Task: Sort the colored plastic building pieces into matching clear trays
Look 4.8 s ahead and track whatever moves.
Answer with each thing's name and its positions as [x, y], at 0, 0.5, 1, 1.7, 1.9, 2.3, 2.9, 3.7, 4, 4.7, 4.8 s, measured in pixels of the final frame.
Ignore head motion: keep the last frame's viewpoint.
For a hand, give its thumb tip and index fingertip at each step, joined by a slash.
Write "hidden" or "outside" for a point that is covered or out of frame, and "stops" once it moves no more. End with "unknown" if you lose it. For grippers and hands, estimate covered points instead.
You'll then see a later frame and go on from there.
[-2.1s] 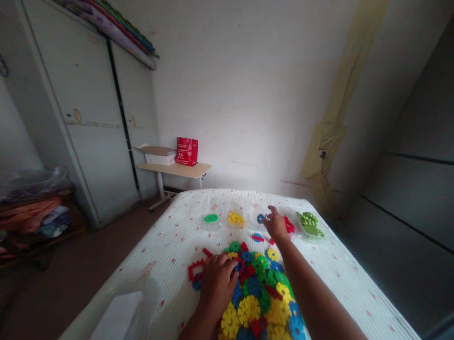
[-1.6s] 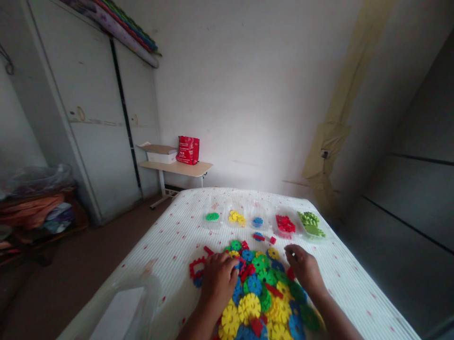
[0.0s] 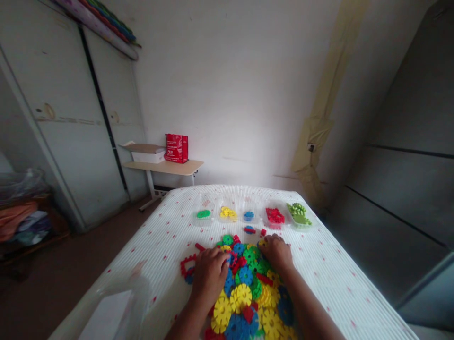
yellow snowflake disc: [262, 243] [266, 240] [271, 237] [261, 240] [259, 241] [252, 244] [229, 214] hidden hidden hidden hidden
left hand: [225, 263]/[231, 259] [225, 263]/[231, 260] [225, 263]/[231, 259] [225, 263]/[231, 260] [225, 263]/[231, 259] [225, 263]/[230, 260] [224, 262]/[229, 260] [245, 257]/[246, 251] [243, 259]/[245, 254] unknown
right hand: [263, 245]/[266, 242] [271, 239]/[269, 238] [275, 240]/[270, 238] [262, 248]/[255, 243] [259, 247]/[251, 241] [256, 247]/[251, 242] [246, 214]/[243, 212] [294, 243]/[291, 243] stops

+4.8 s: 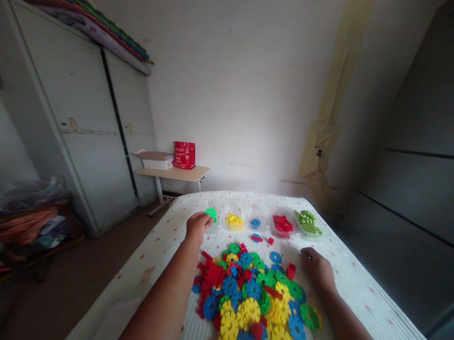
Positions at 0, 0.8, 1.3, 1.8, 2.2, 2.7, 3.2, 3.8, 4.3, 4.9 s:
red rectangular block: [291, 270] [291, 270] [291, 267] [292, 241] [283, 228] hidden hidden hidden hidden hidden
left hand: [213, 214]/[209, 214] [204, 264]/[210, 260] [200, 263]/[204, 258] [204, 265]/[209, 260] stops
right hand: [304, 254]/[300, 254] [304, 256]/[300, 254] [289, 274]/[287, 263] [291, 247]/[285, 238] [284, 231]/[278, 226] [276, 244]/[269, 238] [268, 243]/[266, 245] [262, 244]/[259, 242] [281, 224]/[279, 220] [276, 263]/[275, 257]

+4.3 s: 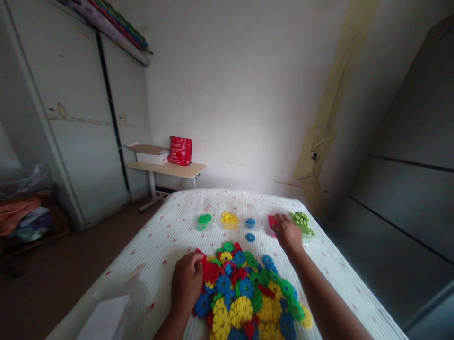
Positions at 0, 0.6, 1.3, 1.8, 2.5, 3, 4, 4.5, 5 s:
blue snowflake disc: [250, 237] [250, 237] [250, 237] [251, 237] [255, 220] hidden hidden hidden hidden
blue snowflake disc: [267, 260] [267, 258] [251, 238] [251, 237] [254, 220] hidden hidden hidden hidden
red stick piece: [238, 247] [238, 247] [238, 247] [238, 247] [238, 247] [237, 250] [238, 252] [247, 248] [281, 226]
right hand: [276, 224]/[274, 220] [269, 262]/[268, 256] [252, 239]/[252, 239] [253, 243]/[252, 242] [241, 240]/[242, 237] [239, 249]/[240, 242] [246, 252]/[242, 252] [254, 247]/[253, 245] [281, 227]/[279, 224]

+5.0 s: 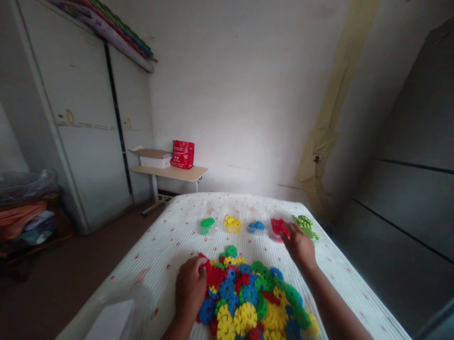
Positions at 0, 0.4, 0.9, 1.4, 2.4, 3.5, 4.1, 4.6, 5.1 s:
pile of colored building pieces: [249, 297] [249, 297] [247, 306] [244, 291] stops
yellow snowflake disc: hidden hidden hidden hidden [239, 272] [239, 272] [239, 216] [230, 222] hidden
red toothed square plate: hidden hidden [223, 280] [228, 256] stops
left hand: [202, 266]/[207, 261] [210, 263]/[211, 257] outside/[225, 291] [223, 314]/[232, 272] [225, 303]/[224, 272] [222, 294]/[227, 288] [212, 289]/[217, 282] [212, 279]/[214, 268] [231, 289]/[227, 272]
right hand: [284, 231]/[282, 228] [303, 314]/[297, 278] outside/[271, 295] [254, 283]/[251, 265] [265, 275]/[259, 269] [246, 276]/[248, 279] [245, 230]/[245, 229] [280, 257]/[276, 257] [268, 263]/[263, 265]

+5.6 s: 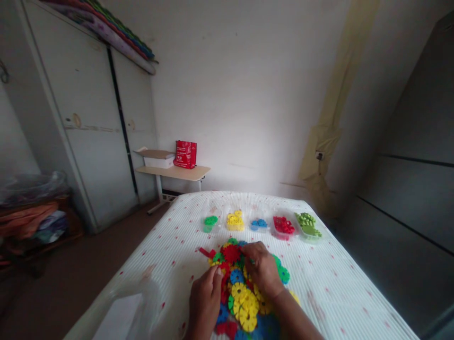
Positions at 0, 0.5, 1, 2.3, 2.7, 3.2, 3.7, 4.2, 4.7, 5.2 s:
red toothed square plate: [231, 253] [230, 253] [229, 268] [284, 224] [284, 224] hidden hidden hidden hidden hidden
yellow snowflake disc: hidden hidden hidden [216, 270] [216, 267] [224, 270] [224, 271] [224, 252] [236, 219] hidden
left hand: [219, 271]/[225, 270] [214, 267]/[217, 265] [221, 268]/[225, 266] [209, 274]/[215, 264] [212, 275]/[216, 259] [220, 268]/[223, 260] [222, 277]/[224, 271] [227, 245]/[223, 248] unknown
right hand: [250, 259]/[241, 253] [239, 253]/[234, 255] [236, 272]/[230, 269] [294, 263]/[290, 262] [292, 264]/[288, 267] [292, 264]/[288, 268] [292, 265]/[289, 269] [291, 264]/[289, 270] [292, 264]/[289, 268] [273, 267]/[268, 255]

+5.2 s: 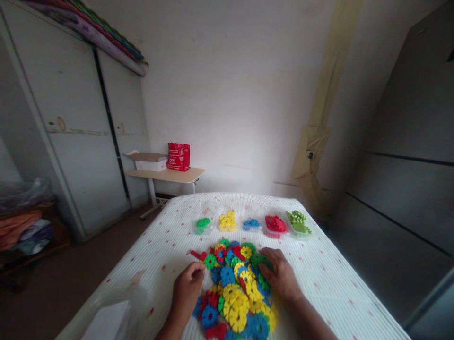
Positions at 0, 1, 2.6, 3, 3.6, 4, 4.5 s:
yellow snowflake disc: hidden hidden [245, 276] [244, 276] [248, 264] [237, 217] [226, 220]
right hand: [263, 265]/[259, 254] [260, 264]/[253, 258] [251, 279]/[248, 272] [250, 283]/[244, 273] [251, 268]/[248, 263] [243, 219]/[243, 213] [274, 250]/[272, 252]

